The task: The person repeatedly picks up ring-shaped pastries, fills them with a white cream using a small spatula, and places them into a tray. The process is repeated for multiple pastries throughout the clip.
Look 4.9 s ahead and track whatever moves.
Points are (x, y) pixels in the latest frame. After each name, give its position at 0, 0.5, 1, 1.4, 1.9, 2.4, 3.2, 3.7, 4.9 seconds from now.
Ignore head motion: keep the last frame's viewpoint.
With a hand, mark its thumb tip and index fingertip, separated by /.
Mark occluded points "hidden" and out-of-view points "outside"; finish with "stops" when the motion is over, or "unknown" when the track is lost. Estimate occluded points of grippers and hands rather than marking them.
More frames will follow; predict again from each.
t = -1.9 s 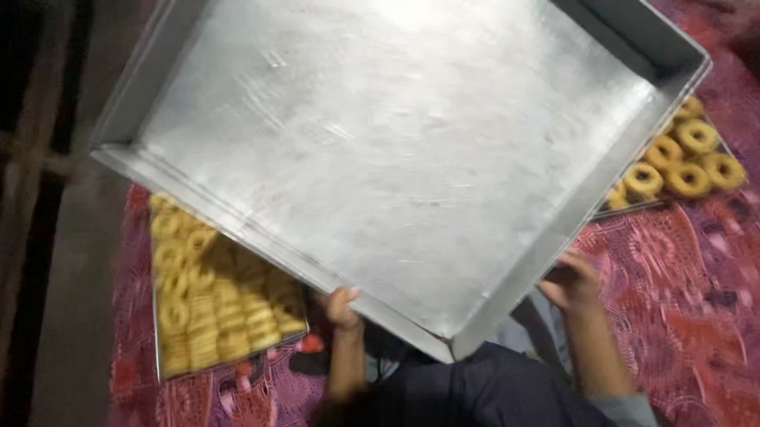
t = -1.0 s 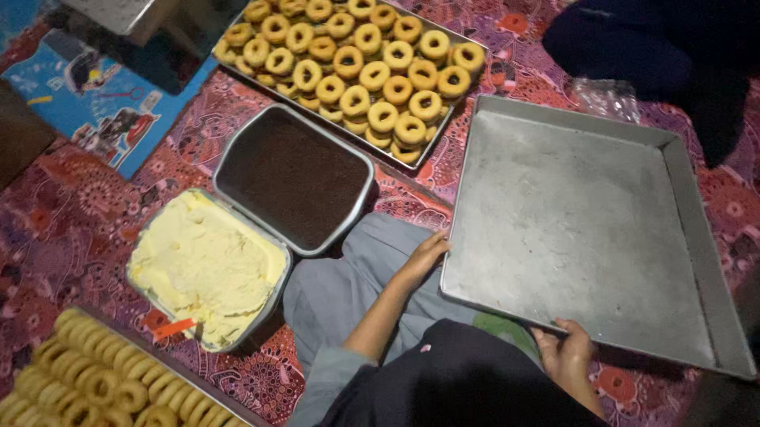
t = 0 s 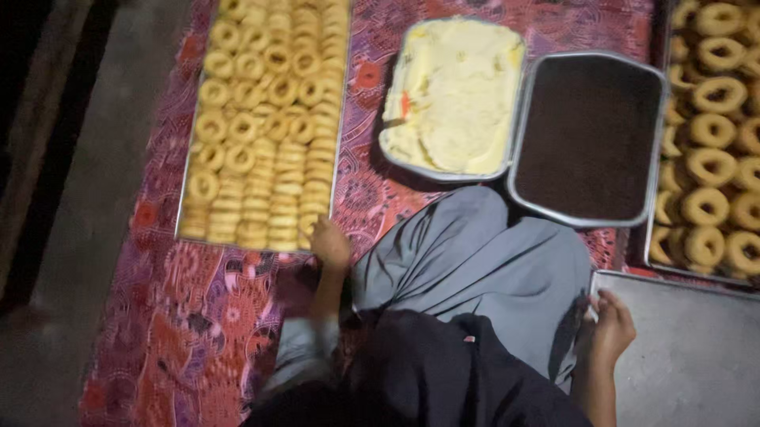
ring-shaped pastry: hidden (358, 200) (354, 189) (422, 208) (442, 191) (459, 163) (439, 139) (438, 156) (604, 187)
ring-shaped pastry: hidden hidden hidden (400, 216) (431, 190) (420, 183) (418, 174) (416, 168) (575, 173)
left hand: (334, 228)/(326, 221) (384, 218)/(375, 205) (361, 225)/(360, 203) (394, 211)/(400, 195) (423, 165)/(446, 170) (396, 170)/(420, 170) (392, 163)/(417, 160) (396, 163)/(419, 155) (565, 172)/(566, 162)
right hand: (605, 301)/(602, 293) (475, 243)/(473, 233) (460, 235)/(458, 226) (420, 212)/(422, 187) (448, 192)/(449, 182) (461, 175)/(467, 159) (443, 152)/(442, 139) (443, 174)/(438, 161) (620, 191)/(619, 182)

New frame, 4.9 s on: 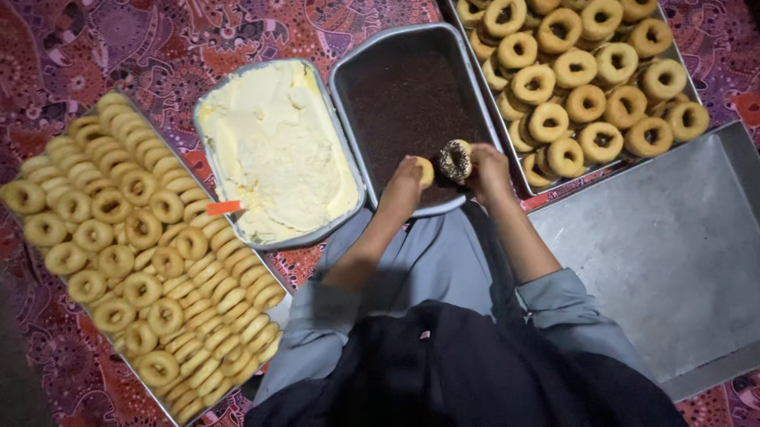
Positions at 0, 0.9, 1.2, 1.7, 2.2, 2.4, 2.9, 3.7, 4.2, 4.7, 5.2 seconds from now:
ring-shaped pastry: (456, 160) (559, 242) (519, 229) (520, 239) stops
ring-shaped pastry: (420, 172) (551, 249) (536, 252) (508, 260) (508, 260) (508, 260) hidden hidden hidden hidden hidden
ring-shaped pastry: hidden hidden (271, 285) (322, 275) (340, 271) (316, 260) (288, 234) (307, 189) (452, 153) (418, 151) (576, 208)
ring-shaped pastry: hidden hidden hidden (304, 312) (299, 308) (277, 290) (261, 257) (274, 256) (403, 176) (408, 169) (570, 222)
left hand: (413, 175)/(409, 164) (295, 258)/(283, 248) (290, 295)/(257, 279) (319, 288)/(304, 280) (300, 271)/(314, 253) (281, 262)/(284, 256) (265, 241)/(284, 225) (268, 249)/(287, 227) (408, 181)/(403, 176) (398, 158)/(411, 147) (316, 218)/(309, 206)
right hand: (469, 158)/(464, 150) (557, 235)/(565, 234) (513, 228)/(533, 222) (352, 325)/(336, 316) (329, 279)/(337, 274) (308, 280)/(305, 263) (288, 243)/(276, 230) (298, 228)/(291, 214) (458, 155)/(454, 147) (433, 154)/(448, 128) (576, 207)/(581, 203)

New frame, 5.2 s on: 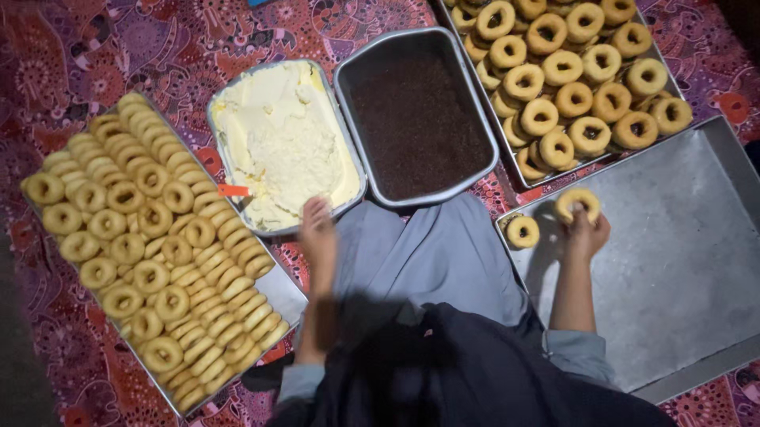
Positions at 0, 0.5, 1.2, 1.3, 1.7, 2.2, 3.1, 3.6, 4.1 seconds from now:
ring-shaped pastry: (577, 206) (548, 221) stops
ring-shaped pastry: (571, 213) (544, 227) (499, 249) (499, 249) hidden hidden hidden hidden hidden
ring-shaped pastry: hidden (255, 263) (309, 239) (297, 259) (281, 225) (302, 227) (436, 162) (425, 146) (562, 177)
ring-shaped pastry: hidden hidden (300, 261) (300, 270) (296, 240) (299, 235) (407, 164) (417, 156) (554, 184)
left hand: (325, 209)/(319, 198) (275, 273)/(244, 260) (273, 266)/(286, 257) (274, 251)/(293, 245) (272, 239)/(289, 224) (277, 236)/(291, 218) (405, 170)/(401, 164) (405, 156)/(418, 144) (419, 194)/(420, 190)
right hand: (577, 203)/(581, 200) (543, 209)/(584, 198) (310, 259)/(307, 243) (307, 271)/(298, 258) (293, 236)/(281, 225) (308, 245)/(297, 237) (443, 164)/(441, 156) (435, 159)/(435, 142) (566, 182)/(567, 178)

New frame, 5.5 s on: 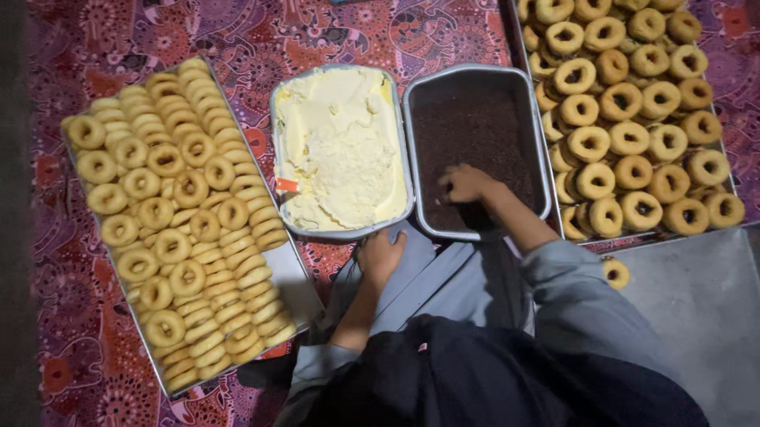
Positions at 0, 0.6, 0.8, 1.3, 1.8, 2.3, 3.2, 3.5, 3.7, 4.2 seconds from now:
ring-shaped pastry: hidden hidden hidden hidden (266, 316) (287, 300) (313, 278) (311, 228) (314, 234) (303, 268)
ring-shaped pastry: hidden hidden hidden hidden hidden (271, 290) (321, 285) (324, 250) (326, 244) (322, 253)
left hand: (403, 233)/(386, 227) (405, 235)/(390, 222) (403, 241)/(393, 228) (296, 321)/(269, 316) (293, 326)/(272, 303) (290, 292)/(275, 290) (296, 277)/(318, 267) (300, 249)/(314, 237) (302, 242)/(318, 230) (302, 248)/(321, 232)
right hand: (442, 197)/(442, 186) (471, 201)/(471, 195) (498, 193)/(498, 181) (486, 219)/(489, 201) (485, 213)/(491, 206) (404, 283)/(400, 269) (330, 283)/(323, 271) (328, 231)/(324, 224) (326, 249)/(320, 238) (332, 261)/(322, 249)

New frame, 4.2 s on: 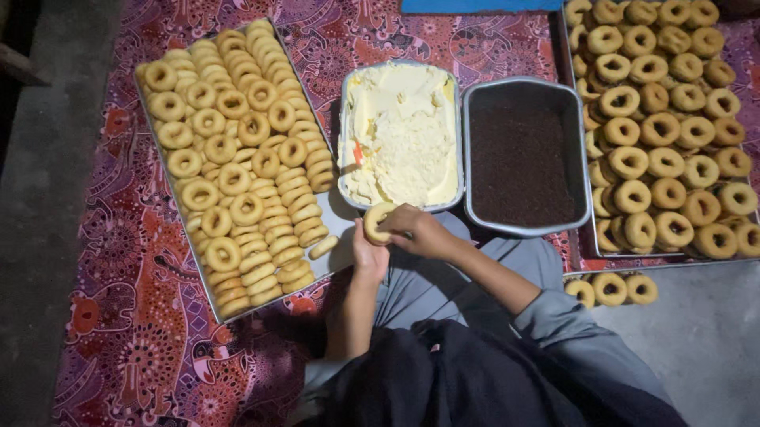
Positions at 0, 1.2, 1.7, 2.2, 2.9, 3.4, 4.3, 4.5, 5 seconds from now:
ring-shaped pastry: (382, 219) (555, 182) (544, 173) (665, 305) (593, 330) stops
ring-shaped pastry: (375, 230) (509, 183) (525, 184) (645, 309) hidden hidden hidden hidden hidden
ring-shaped pastry: hidden hidden hidden hidden (327, 244) (354, 251) (357, 233) (408, 252) (536, 274)
ring-shaped pastry: hidden hidden hidden hidden hidden (332, 252) (349, 237) (392, 256) (459, 278)
left hand: (358, 223)/(376, 211) (506, 182)/(502, 182) (508, 183)/(519, 173) (409, 216)/(403, 202) (333, 250)/(317, 233) (358, 259)/(343, 251) (360, 242)/(348, 236) (399, 258)/(393, 253) (448, 264)/(446, 248)
right hand: (398, 227)/(391, 214) (561, 188)/(554, 179) (558, 177)/(573, 162) (658, 306)/(658, 303) (606, 316)/(642, 319) (462, 278)/(471, 261) (445, 292)/(443, 274) (430, 306)/(424, 277) (548, 275)/(536, 254)

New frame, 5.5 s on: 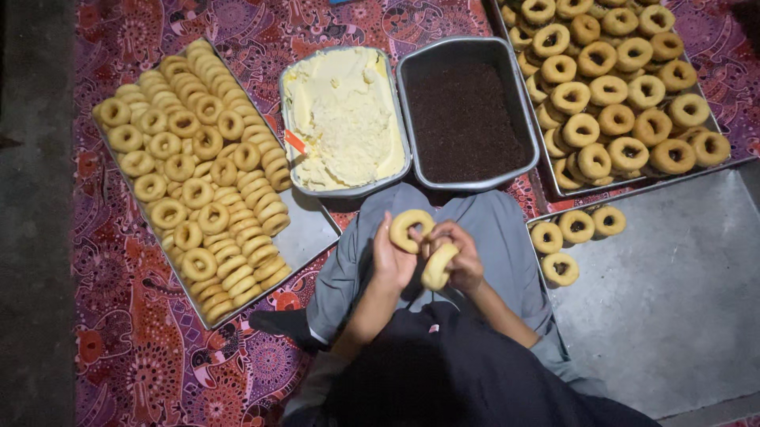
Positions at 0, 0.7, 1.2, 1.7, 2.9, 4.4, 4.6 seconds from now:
ring-shaped pastry: (439, 266) (382, 219) (349, 161) (336, 180) (488, 136) (584, 253) hidden
ring-shaped pastry: (412, 230) (354, 235) (336, 218) (346, 213) (449, 143) (579, 260) hidden
left hand: (384, 215)/(409, 215) (350, 225)/(356, 221) (314, 225)/(330, 210) (324, 212)/(342, 199) (448, 148)/(444, 143) (301, 231)/(285, 225) (279, 218)/(264, 201)
right hand: (451, 262)/(435, 236) (396, 206)/(384, 203) (345, 184)/(339, 176) (345, 193)/(340, 184) (495, 137)/(491, 133) (584, 244)/(616, 243) (577, 222)/(614, 214)

